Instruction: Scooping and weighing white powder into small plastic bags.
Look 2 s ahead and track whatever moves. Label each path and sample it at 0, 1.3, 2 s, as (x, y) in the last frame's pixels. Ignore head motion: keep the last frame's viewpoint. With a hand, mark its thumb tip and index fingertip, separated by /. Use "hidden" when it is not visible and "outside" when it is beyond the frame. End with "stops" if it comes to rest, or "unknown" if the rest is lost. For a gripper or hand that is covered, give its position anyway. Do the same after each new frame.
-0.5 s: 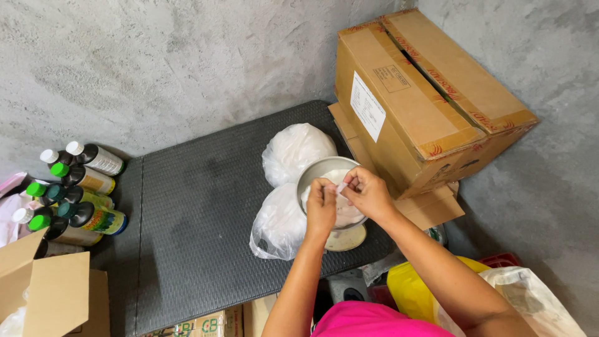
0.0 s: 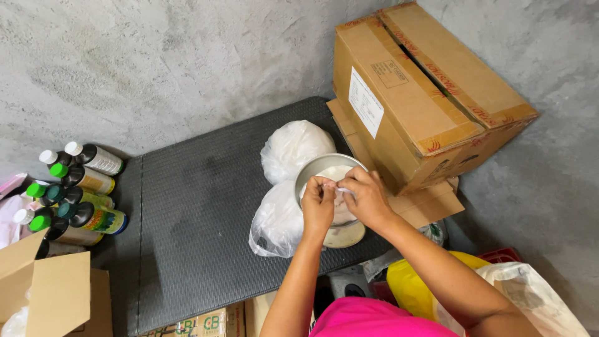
left hand: (333, 183)/(331, 185) (302, 174)/(302, 170) (340, 214)/(326, 171)
right hand: (345, 193)/(338, 184) (366, 205)/(364, 180) (345, 213)/(330, 176)

